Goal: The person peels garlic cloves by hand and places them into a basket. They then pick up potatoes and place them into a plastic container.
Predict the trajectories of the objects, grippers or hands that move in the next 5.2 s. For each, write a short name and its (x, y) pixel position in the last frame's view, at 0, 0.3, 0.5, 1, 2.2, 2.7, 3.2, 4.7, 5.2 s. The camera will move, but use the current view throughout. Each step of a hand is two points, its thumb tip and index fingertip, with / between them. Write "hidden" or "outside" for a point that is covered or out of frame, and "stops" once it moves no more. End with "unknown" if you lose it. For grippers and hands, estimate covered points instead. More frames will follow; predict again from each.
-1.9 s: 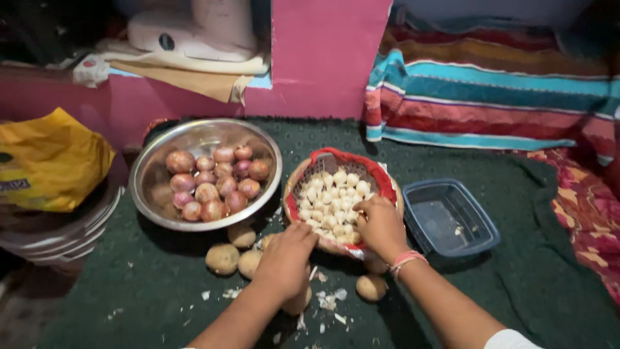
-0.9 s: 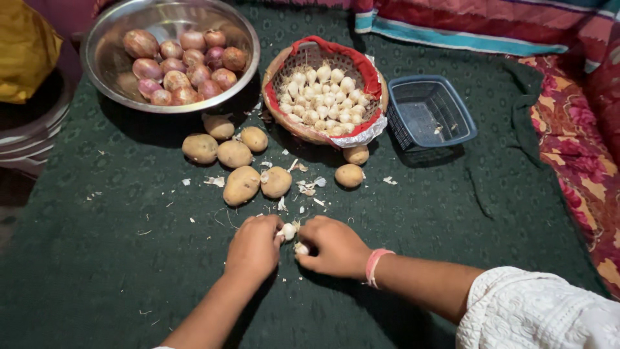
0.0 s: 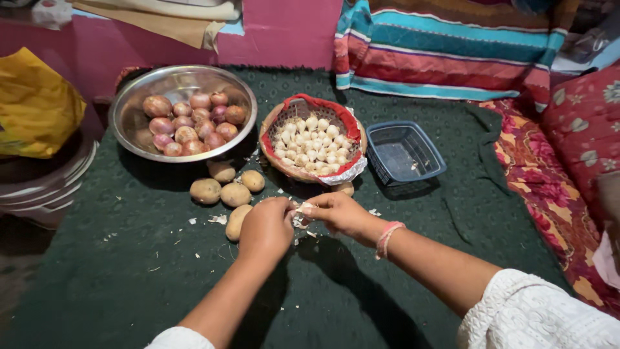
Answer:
small white garlic bulb: (304, 208) (305, 205) (307, 206) (310, 212) (314, 188) (305, 194) (308, 183) (319, 179) (313, 179)
left hand: (292, 212)/(291, 209) (293, 205)/(293, 213) (296, 206)/(300, 212) (289, 218)/(291, 215) (297, 196)/(298, 198) (283, 201)/(287, 197) (301, 190)/(304, 196) (280, 187)/(280, 187) (315, 183)/(311, 173)
right hand: (306, 209)/(300, 214) (301, 207)/(299, 204) (306, 210)/(305, 205) (308, 201)/(313, 219) (308, 187)/(304, 189) (310, 194)/(306, 205) (315, 187)/(313, 177) stops

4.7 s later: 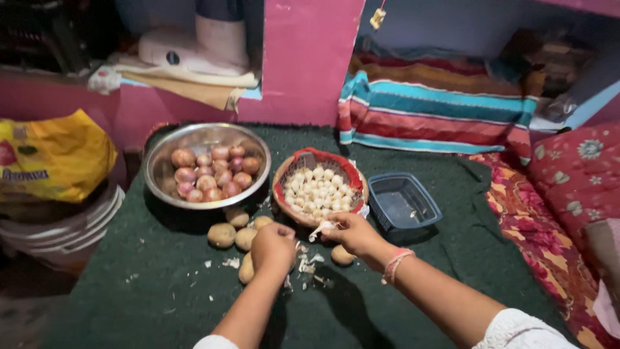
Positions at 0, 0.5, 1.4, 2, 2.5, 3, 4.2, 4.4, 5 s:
left hand: (291, 234)/(291, 234) (323, 230)/(319, 221) (305, 197)/(306, 185) (309, 178)/(307, 171) (307, 176)/(309, 176) (299, 180)/(303, 169) (295, 186)/(299, 177) stops
right hand: (324, 232)/(320, 222) (324, 235)/(318, 224) (346, 202)/(345, 202) (351, 198)/(348, 193) (350, 200)/(346, 195) (348, 202)/(344, 192) (343, 189)/(338, 180) (341, 187)/(337, 183) (343, 191)/(338, 187)

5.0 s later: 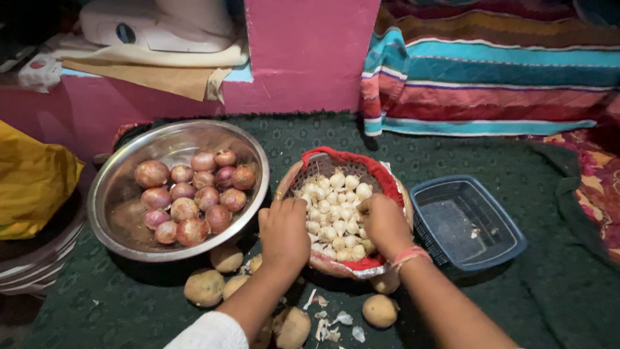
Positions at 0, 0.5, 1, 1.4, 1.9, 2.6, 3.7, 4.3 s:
woven garlic basket with red trim: (341, 213) (341, 213) (341, 213) (341, 213) (341, 213) (339, 215) (334, 187) (332, 194)
left hand: (297, 221)/(304, 211) (316, 190)/(321, 186) (330, 186)/(335, 180) (317, 178)/(321, 175) (300, 185)/(308, 168) (290, 229)/(262, 206) (300, 216)/(289, 200) (333, 252)/(313, 249)
right hand: (368, 216)/(360, 209) (364, 216)/(358, 209) (366, 217)/(358, 212) (367, 216)/(358, 212) (367, 213)/(366, 200) (394, 238)/(393, 233) (380, 211)/(378, 202) (431, 267)/(461, 217)

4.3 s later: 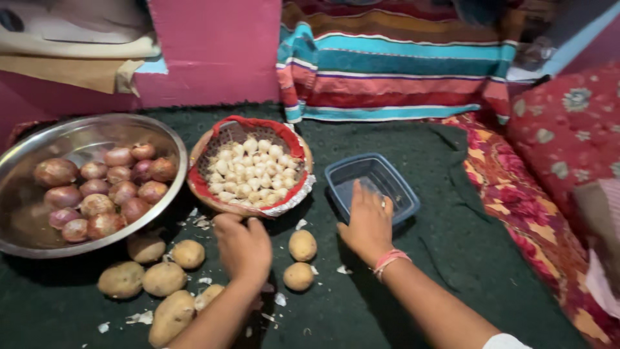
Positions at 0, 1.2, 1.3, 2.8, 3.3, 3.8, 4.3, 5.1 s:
blue plastic container: (371, 189) (331, 258) (331, 256) (320, 258) (350, 230) (333, 254) (338, 253) (338, 253)
round potato: (209, 298) (209, 298) (209, 298) (209, 298) (209, 298) (209, 298) (220, 302) (234, 263)
left hand: (254, 220)/(236, 219) (269, 310)/(262, 283) (263, 284)/(260, 268) (223, 250)/(255, 245) (244, 241)/(255, 235) (203, 289)/(212, 268) (202, 338)/(193, 300) (214, 268)/(210, 255)
right hand: (338, 222)/(357, 177) (362, 299)/(361, 273) (372, 273)/(392, 249) (358, 291)/(361, 294) (386, 244)/(389, 238) (346, 237)/(345, 216) (211, 338)/(210, 292) (225, 300)/(219, 252)

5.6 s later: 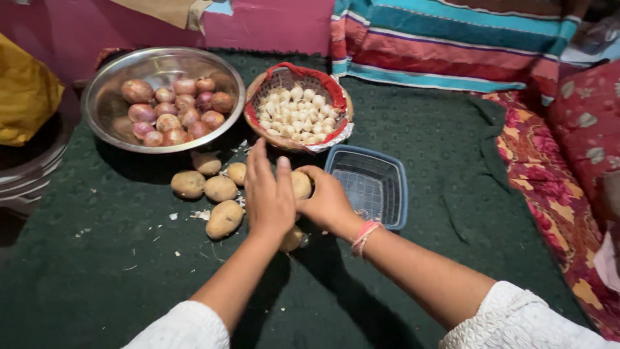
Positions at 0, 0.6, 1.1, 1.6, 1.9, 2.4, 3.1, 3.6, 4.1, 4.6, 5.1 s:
round potato: (298, 185) (309, 188) (354, 184) (344, 181) (347, 178) stops
large oblong potato: (224, 219) (224, 219) (224, 219) (224, 219) (224, 219) (224, 219) (224, 219) (236, 211) (222, 186) (240, 178) (266, 181)
left hand: (280, 162)/(262, 144) (288, 192)/(284, 181) (326, 195)/(316, 172) (329, 196)/(325, 175) (330, 195)/(327, 173) (285, 178)/(284, 163) (214, 209)/(215, 201) (225, 206)/(226, 201) (223, 185)/(233, 181) (221, 169)/(237, 164) (250, 170)/(268, 166)
right hand: (290, 202)/(297, 176) (302, 204)/(307, 175) (348, 200)/(362, 172) (341, 195)/(351, 166) (342, 188)/(359, 168) (347, 162)/(345, 140) (250, 218)/(252, 198) (240, 208)/(267, 201) (229, 189)/(239, 197) (239, 181)/(256, 160) (263, 201)/(280, 169)

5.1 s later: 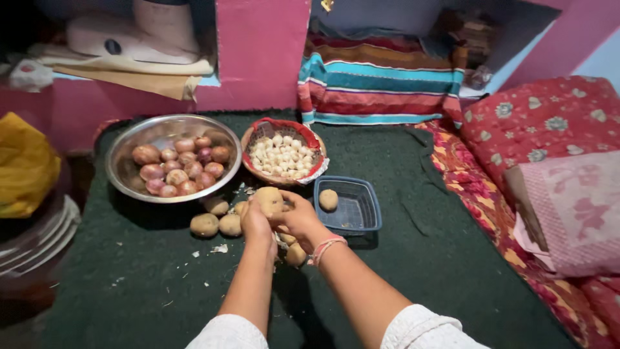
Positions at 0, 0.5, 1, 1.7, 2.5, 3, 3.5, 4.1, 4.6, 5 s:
large oblong potato: (268, 203) (311, 191) (348, 188) (349, 197) (342, 197) (347, 195) stops
left hand: (251, 198)/(263, 194) (301, 202)/(298, 187) (339, 195)/(336, 183) (326, 204)/(321, 175) (327, 210)/(311, 177) (327, 212)/(310, 178) (324, 211)/(308, 180) (309, 206)/(302, 193) (240, 229)/(233, 210) (218, 229)/(215, 210)
right hand: (268, 219)/(275, 193) (312, 199)/(315, 183) (359, 189)/(353, 182) (348, 200)/(354, 192) (348, 200)/(353, 193) (349, 200)/(353, 194) (350, 206)/(351, 194) (337, 187)/(338, 171) (267, 198)/(263, 177) (240, 209)/(233, 195)

